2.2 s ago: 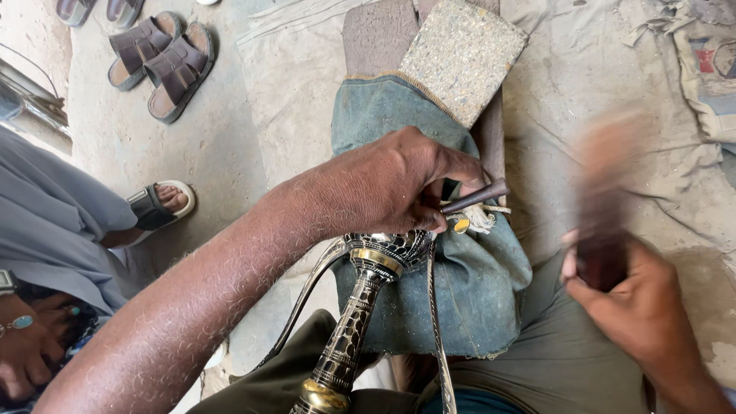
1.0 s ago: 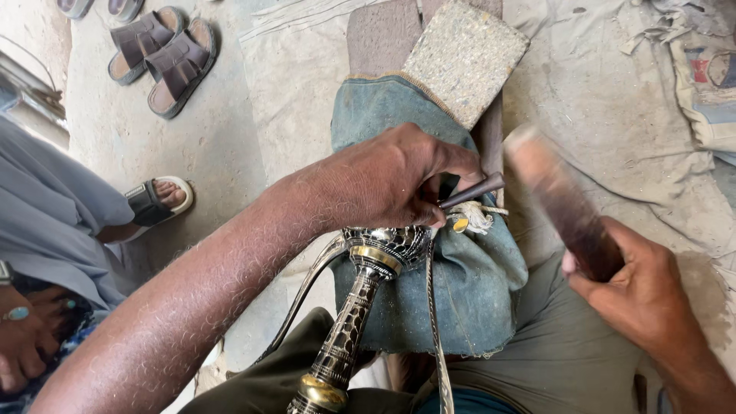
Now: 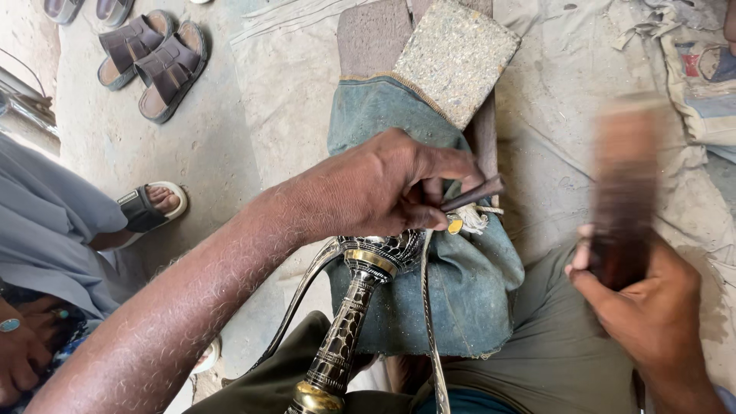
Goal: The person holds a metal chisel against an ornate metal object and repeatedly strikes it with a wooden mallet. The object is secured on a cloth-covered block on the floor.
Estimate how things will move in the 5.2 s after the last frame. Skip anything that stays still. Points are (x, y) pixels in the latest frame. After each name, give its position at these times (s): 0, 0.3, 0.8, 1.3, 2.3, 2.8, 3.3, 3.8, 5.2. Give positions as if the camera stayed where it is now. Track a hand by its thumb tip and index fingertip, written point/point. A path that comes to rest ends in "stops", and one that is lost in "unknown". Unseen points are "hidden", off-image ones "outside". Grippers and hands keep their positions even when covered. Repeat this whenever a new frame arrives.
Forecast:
metal chisel: (469, 197) (463, 183) (472, 198) (470, 198) (475, 203) (474, 204) (460, 193) (460, 202) (445, 153)
wooden mallet stick: (623, 207) (615, 216) (639, 214) (656, 220) (561, 234) (631, 233) (577, 269) (680, 242) (622, 269)
left hand: (441, 224)/(480, 175) (442, 219)/(470, 174) (447, 228)/(487, 180) (449, 230)/(489, 179) (450, 234)/(488, 201) (447, 233)/(492, 200) (437, 225)/(468, 172) (440, 233)/(475, 179) (426, 186)/(455, 147)
right hand: (576, 274)/(584, 243) (569, 277)/(580, 244) (575, 279)/(580, 241) (569, 280)/(577, 243) (552, 290)/(562, 256) (555, 283)/(565, 253) (547, 295)/(559, 268) (588, 311)/(607, 263) (583, 318)/(593, 295)

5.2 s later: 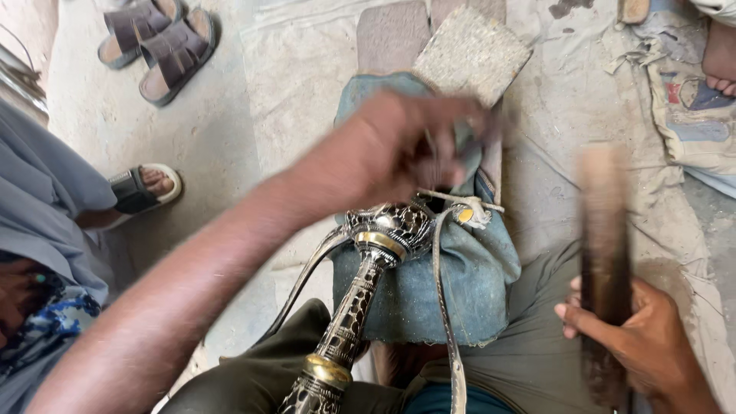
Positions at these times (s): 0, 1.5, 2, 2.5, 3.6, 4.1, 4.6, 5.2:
metal chisel: (477, 136) (469, 237) (455, 188) (402, 192) (425, 207) (421, 211) (419, 208) (417, 163)
wooden mallet stick: (605, 270) (679, 340) (659, 343) (730, 282) (607, 251) (662, 233) (612, 248) (701, 194)
left hand: (456, 166)/(487, 131) (442, 256)/(497, 223) (440, 216)/(469, 189) (404, 224)/(415, 186) (409, 234)/(435, 194) (409, 237)/(436, 191) (407, 232)/(433, 188) (411, 201)/(421, 151)
right hand: (568, 314)/(577, 295) (557, 366)/(587, 351) (556, 353)/(577, 342) (609, 348)/(641, 308) (613, 305)/(643, 235) (617, 301)/(642, 244) (633, 292)/(665, 256) (598, 254)/(623, 221)

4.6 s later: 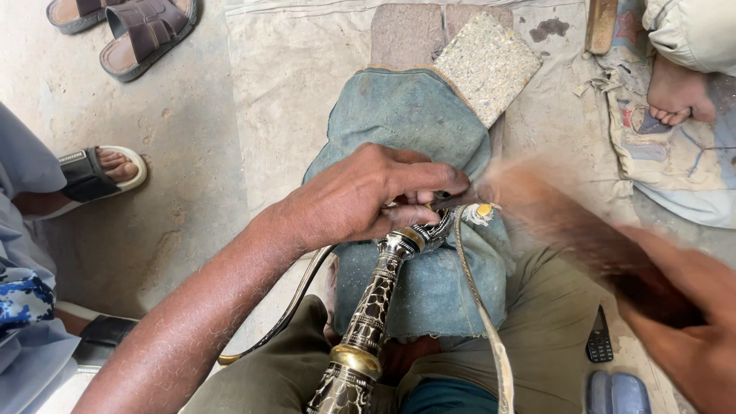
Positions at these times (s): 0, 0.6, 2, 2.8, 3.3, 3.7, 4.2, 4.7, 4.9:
metal chisel: (454, 201) (447, 160) (452, 159) (448, 165) (448, 179) (451, 181) (452, 188) (459, 190) (452, 138)
wooden mallet stick: (592, 247) (673, 202) (614, 129) (568, 173) (674, 203) (612, 206) (555, 229) (554, 234) (653, 311)
left hand: (442, 224)/(468, 184) (438, 196)/(451, 149) (441, 196)/(457, 147) (438, 195)/(458, 146) (437, 209)/(448, 173) (435, 213)/(452, 172) (441, 217)/(461, 177) (447, 213)/(469, 175) (441, 179)/(454, 129)
right hand: (609, 284)/(634, 254) (589, 250)/(610, 223) (606, 228)/(604, 192) (610, 227)/(618, 200) (596, 266)/(616, 239) (581, 281)/(600, 249) (567, 284)/(593, 263) (568, 293)/(591, 272) (564, 299)/(598, 262)

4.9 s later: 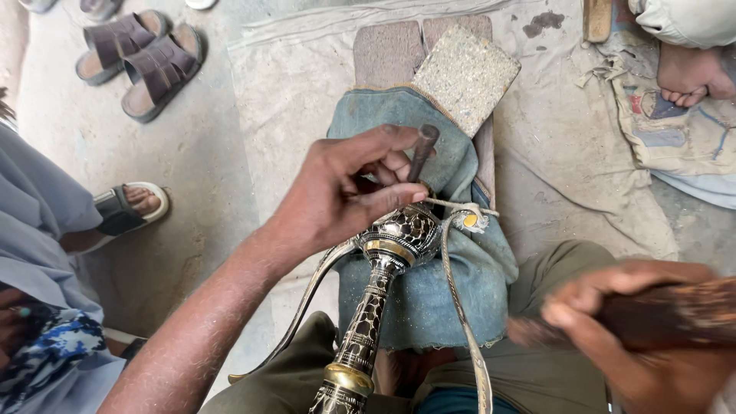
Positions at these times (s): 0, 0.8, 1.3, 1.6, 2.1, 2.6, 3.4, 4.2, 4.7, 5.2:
metal chisel: (420, 159) (433, 151) (427, 153) stops
wooden mallet stick: (644, 319) (528, 131) (518, 122) (535, 101) (589, 117) (519, 137) (523, 125) (588, 111) (591, 118) (589, 109)
left hand: (414, 199)/(421, 150) (435, 185)/(430, 147) (431, 187)/(425, 148) (429, 192)/(418, 158) (434, 191)/(428, 152) (428, 193)/(416, 159) stops
right hand: (553, 309)/(583, 269) (578, 193)/(558, 128) (571, 175)/(547, 112) (568, 180)/(546, 118) (570, 174)/(568, 118) (573, 183)/(550, 121) (572, 180)/(549, 115) (572, 171)/(558, 107) (571, 175)/(557, 114) (569, 179)/(555, 112)

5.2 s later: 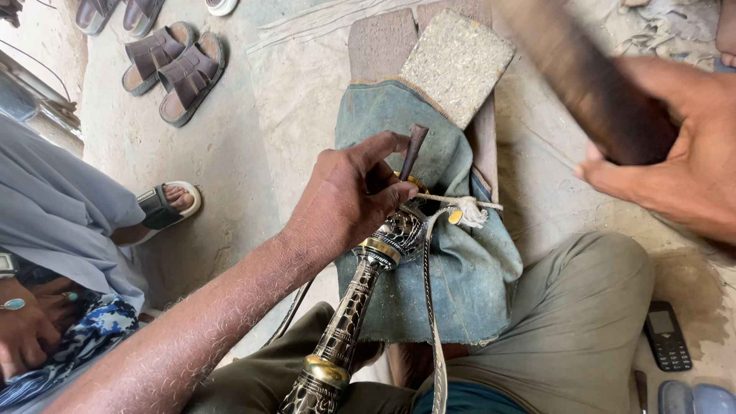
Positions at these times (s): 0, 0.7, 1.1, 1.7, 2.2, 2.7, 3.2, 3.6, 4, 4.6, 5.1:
metal chisel: (411, 155) (412, 152) (409, 156) (408, 157) (408, 159) (417, 149) (434, 157) (425, 157) (398, 152) (419, 154) (439, 165)
wooden mallet stick: (598, 90) (573, 93) (543, 104) (543, 127) (593, 96) (628, 228) (606, 165) (545, 90) (486, 96) (659, 126) (569, 170)
left hand: (411, 196)/(407, 154) (412, 192)/(406, 155) (413, 194)/(406, 148) (408, 194)/(399, 159) (409, 196)/(398, 170) (416, 180)/(419, 154) (426, 188)/(434, 152) (424, 192)/(424, 156) (411, 188)/(387, 174) (417, 187)/(422, 153) (429, 202)/(442, 154)
right hand: (577, 172)/(558, 95) (587, 178)/(570, 104) (601, 169)/(587, 98) (608, 164)/(594, 104) (601, 167)/(596, 126) (489, 280)/(501, 266) (567, 242)/(578, 187) (585, 181)/(570, 112) (565, 140)/(533, 80) (584, 155)/(617, 62) (598, 232)/(598, 163)

